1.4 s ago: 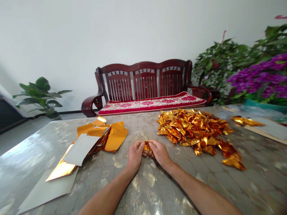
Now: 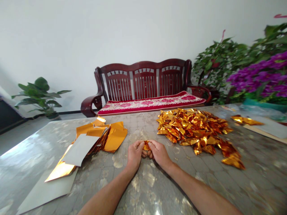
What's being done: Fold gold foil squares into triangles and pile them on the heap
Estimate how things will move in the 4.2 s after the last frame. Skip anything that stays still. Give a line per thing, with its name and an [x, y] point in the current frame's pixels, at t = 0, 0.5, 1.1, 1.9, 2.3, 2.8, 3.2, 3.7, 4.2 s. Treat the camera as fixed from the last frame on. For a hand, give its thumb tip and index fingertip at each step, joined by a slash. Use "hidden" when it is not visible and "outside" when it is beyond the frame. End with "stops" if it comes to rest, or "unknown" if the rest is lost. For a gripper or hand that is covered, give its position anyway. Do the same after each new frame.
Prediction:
right hand: [148, 142]/[145, 144] [148, 142]/[144, 143] [148, 142]/[144, 145] [152, 142]/[152, 135] [151, 140]/[152, 133] [151, 142]/[151, 136] [152, 140]/[149, 138] [150, 141]/[147, 141] [151, 141]/[147, 141]

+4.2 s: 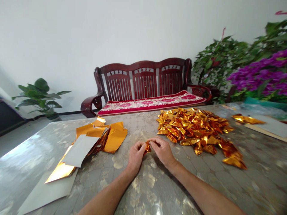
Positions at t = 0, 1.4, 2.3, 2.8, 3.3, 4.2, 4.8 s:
folded gold foil piece: [148, 148] [147, 150] [148, 152] [147, 153] [147, 154] [147, 156] [148, 157]
right hand: [151, 142]/[147, 142] [150, 144]/[147, 141] [152, 143]/[151, 144] [152, 144]/[148, 145] [151, 145]/[148, 143] [152, 145]/[151, 147] [151, 145]/[150, 148]

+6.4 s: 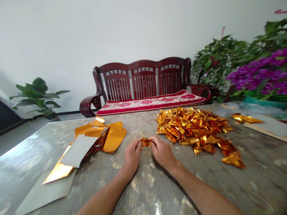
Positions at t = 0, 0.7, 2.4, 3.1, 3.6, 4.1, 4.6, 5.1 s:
folded gold foil piece: [146, 142] [146, 146] hidden [147, 136] [147, 139] [148, 139] [148, 139] [165, 128]
left hand: [140, 142]/[143, 139] [144, 143]/[146, 144] unknown
right hand: [152, 142]/[149, 140] [149, 143]/[148, 144] [156, 135]/[150, 137] [150, 139]/[148, 141] [149, 140]/[150, 145] [151, 140]/[151, 143] [151, 141]/[150, 141] [165, 128]/[165, 130]

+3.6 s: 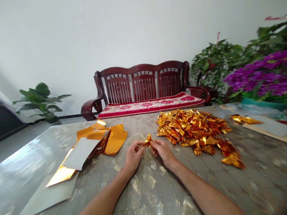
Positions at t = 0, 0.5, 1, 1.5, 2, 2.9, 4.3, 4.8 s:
folded gold foil piece: [148, 141] [149, 141] [149, 141] [165, 129] hidden hidden hidden hidden
gold foil square: [116, 142] [116, 142] [116, 142] [116, 142] [116, 142] [121, 137] [137, 141] [143, 145]
gold foil square: hidden hidden hidden hidden hidden [120, 129] [125, 134] [124, 136]
gold foil square: hidden hidden hidden hidden hidden [109, 146] [115, 148] [116, 149]
left hand: [145, 147]/[145, 144] [144, 146]/[144, 145] [143, 147]/[142, 145] [143, 146]/[142, 142] [132, 143]/[134, 138] [127, 142]/[128, 144] [142, 150]/[144, 150] [146, 154]/[149, 157]
right hand: [150, 141]/[151, 146] [151, 141]/[151, 145] [152, 143]/[151, 143] [165, 130]/[165, 131] [163, 134]/[163, 133] [156, 145]/[153, 145] [156, 145]/[152, 144] [159, 145]/[151, 140]

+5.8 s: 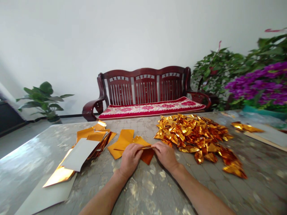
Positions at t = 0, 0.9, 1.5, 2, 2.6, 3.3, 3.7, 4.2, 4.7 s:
gold foil square with white back: [148, 154] [148, 148] [146, 139] [146, 141] [145, 142] [145, 141] [147, 142] [142, 138] [144, 144]
gold foil square: [142, 144] [138, 145] [121, 142] stops
gold foil square: [125, 139] [125, 139] [119, 133] stops
gold foil square: [115, 152] [115, 152] [109, 152] stops
left hand: [142, 150]/[143, 148] [151, 163]/[154, 158] [134, 148]/[135, 144] [146, 154]/[149, 152] [144, 151]/[144, 154] [142, 150]/[143, 153] [143, 150]/[144, 152] [149, 158]/[151, 161] [148, 157]/[152, 159]
right hand: [154, 147]/[151, 148] [158, 144]/[157, 145] [159, 145]/[157, 146] [154, 148]/[154, 151] [153, 150]/[152, 152] [156, 146]/[156, 149] [152, 146]/[153, 152] [150, 150]/[147, 143] [158, 146]/[152, 143]

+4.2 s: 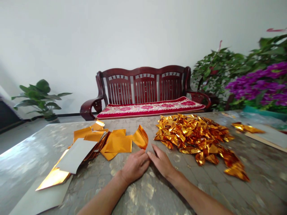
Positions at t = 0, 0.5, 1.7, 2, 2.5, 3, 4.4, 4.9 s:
gold foil square with white back: [141, 139] [143, 145] [147, 144] stops
left hand: [149, 159]/[150, 162] [148, 158]/[151, 161] [138, 154]/[143, 151] [140, 152]/[143, 152] [139, 152]/[143, 153] [142, 152]/[143, 155] [140, 151]/[137, 156] [140, 151]/[137, 154]
right hand: [149, 151]/[147, 144] [158, 147]/[152, 144] [149, 157]/[147, 157] [157, 149]/[151, 148] [159, 151]/[152, 147] [153, 155]/[153, 156] [154, 151]/[157, 154] [154, 150]/[157, 154]

